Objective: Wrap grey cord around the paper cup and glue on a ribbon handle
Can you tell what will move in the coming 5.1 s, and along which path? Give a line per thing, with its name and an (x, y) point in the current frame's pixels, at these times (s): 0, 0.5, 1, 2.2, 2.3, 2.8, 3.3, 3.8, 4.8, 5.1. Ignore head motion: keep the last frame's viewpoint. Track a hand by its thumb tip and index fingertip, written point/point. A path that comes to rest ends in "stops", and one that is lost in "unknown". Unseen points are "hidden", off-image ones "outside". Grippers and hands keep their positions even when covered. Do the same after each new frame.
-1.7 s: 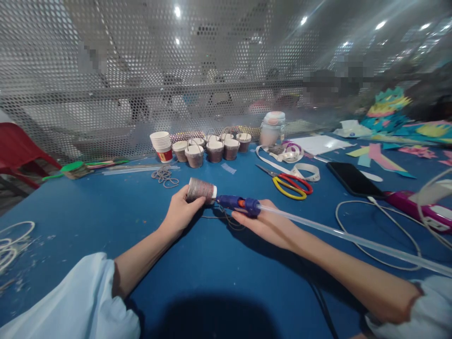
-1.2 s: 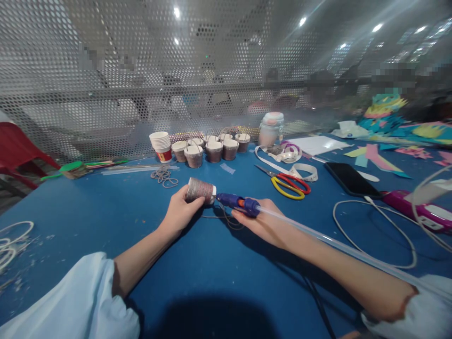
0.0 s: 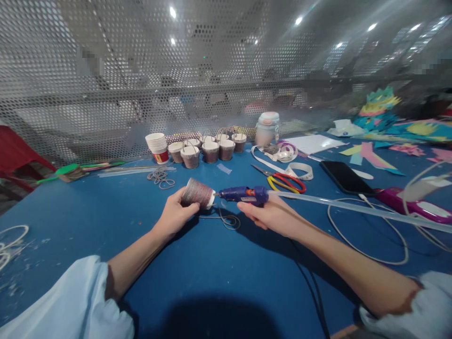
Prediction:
cord-wrapped paper cup: (198, 194) (200, 195) (199, 195) (200, 195) (200, 195) (199, 194) (197, 195) (191, 196) stops
blue hot glue gun: (244, 195) (247, 191) (244, 196) (245, 197) (244, 198) (240, 204) (245, 196) (248, 189) stops
grey cord: (228, 219) (228, 219) (228, 219) (228, 219) (228, 219) (228, 219) (228, 219) (228, 219) (208, 209) (210, 214)
left hand: (199, 204)/(202, 194) (200, 206)/(202, 195) (200, 205)/(202, 197) (201, 206)/(202, 199) (201, 206)/(201, 199) (200, 204)/(201, 196) (199, 204)/(200, 197) (193, 203)/(193, 198) (193, 208)/(193, 203) (194, 209)/(194, 203)
right hand: (237, 206)/(246, 218) (238, 203)/(255, 213) (237, 206)/(254, 218) (237, 207)/(251, 220) (236, 209)/(250, 221) (233, 213)/(249, 225) unknown

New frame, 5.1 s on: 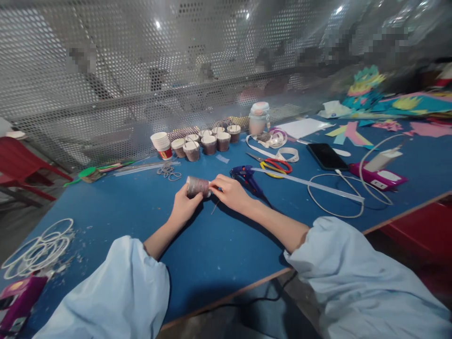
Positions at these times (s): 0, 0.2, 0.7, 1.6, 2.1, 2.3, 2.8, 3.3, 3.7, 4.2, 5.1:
cord-wrapped paper cup: (198, 186) (199, 187) (202, 189) (204, 194) (204, 192) (204, 192) (202, 185) (199, 183) stops
blue hot glue gun: (244, 175) (244, 175) (244, 175) (244, 175) (244, 175) (244, 175) (244, 175) (244, 175) (243, 175) (231, 178) (228, 188)
grey cord: (215, 198) (215, 198) (217, 198) (219, 197) (226, 201) (227, 201) (219, 199) (211, 205) (219, 205) stops
right hand: (211, 188)/(210, 191) (213, 186)/(211, 188) (215, 184)/(214, 186) (217, 189)/(217, 192) (215, 190)/(216, 192) (215, 190)/(216, 192) (216, 190)/(216, 191) (219, 221)/(215, 223) (252, 184)/(260, 187) (226, 185)/(231, 194) (224, 194)/(234, 199)

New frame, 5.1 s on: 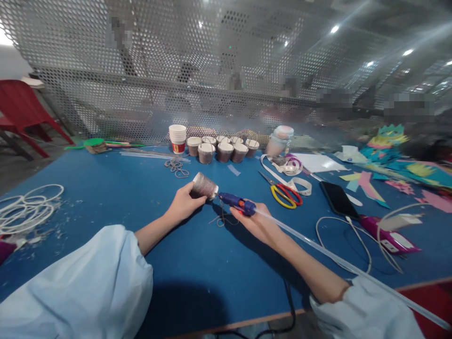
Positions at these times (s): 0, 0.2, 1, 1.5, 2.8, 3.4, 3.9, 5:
blue hot glue gun: (238, 203) (236, 207) (246, 202) (249, 200) (241, 210) (251, 199) (251, 200) (257, 190)
right hand: (232, 208)/(240, 216) (231, 212)/(237, 219) (238, 206)/(249, 218) (241, 205)/(254, 218) (234, 214)/(241, 225) (243, 204)/(256, 218) (243, 206)/(256, 220) (250, 191)/(251, 198)

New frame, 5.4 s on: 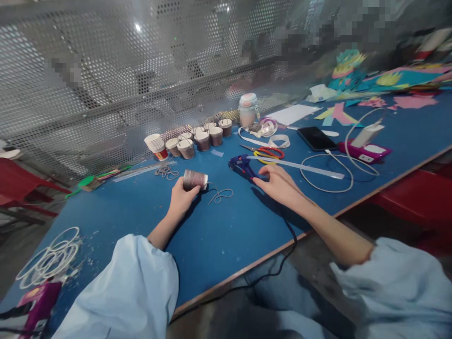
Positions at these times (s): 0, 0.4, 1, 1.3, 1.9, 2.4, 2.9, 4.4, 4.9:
grey cord: (220, 195) (211, 197) (210, 199) (211, 196) (211, 196) (212, 196) (215, 195) (219, 194) (220, 195)
right hand: (251, 179)/(255, 177) (206, 185)/(204, 176) (208, 190)/(205, 191) (207, 185)/(205, 188) (208, 183)/(207, 186) (209, 181)/(208, 183) (211, 180)/(210, 183) (210, 186)/(210, 189) (213, 184)/(210, 187)

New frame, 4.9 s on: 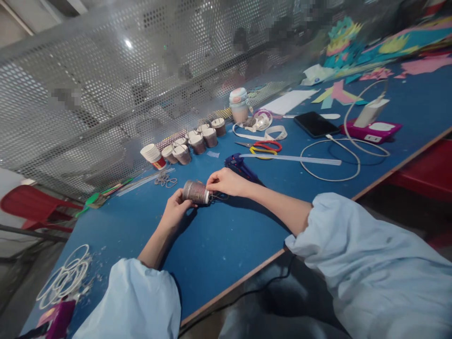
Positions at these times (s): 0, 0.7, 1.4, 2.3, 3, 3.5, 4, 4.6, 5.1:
cord-wrapped paper cup: (196, 193) (184, 187) (182, 188) (183, 188) (186, 187) (190, 189) (202, 193) (200, 193) (196, 190)
blue hot glue gun: (237, 164) (237, 164) (237, 160) (229, 165) (228, 175) (238, 161) (235, 166) (231, 173) (235, 179)
grey cord: (218, 198) (202, 196) (211, 201) stops
left hand: (194, 200)/(192, 196) (189, 193)/(187, 187) (187, 191)/(184, 187) (189, 192)/(185, 188) (190, 191)/(188, 188) (195, 195)/(194, 190) (207, 195)/(205, 188) stops
right hand: (209, 188)/(207, 191) (215, 202)/(214, 203) (237, 168)/(248, 166) (233, 172)/(230, 175) (229, 183)/(234, 187) (230, 170)/(235, 178) unknown

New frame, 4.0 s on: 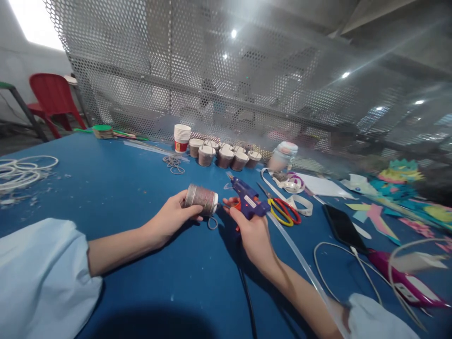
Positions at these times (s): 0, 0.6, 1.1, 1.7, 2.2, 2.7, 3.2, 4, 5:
blue hot glue gun: (259, 204) (253, 208) (250, 216) (244, 219) (244, 220) (247, 218) (252, 215) (257, 211) (249, 220)

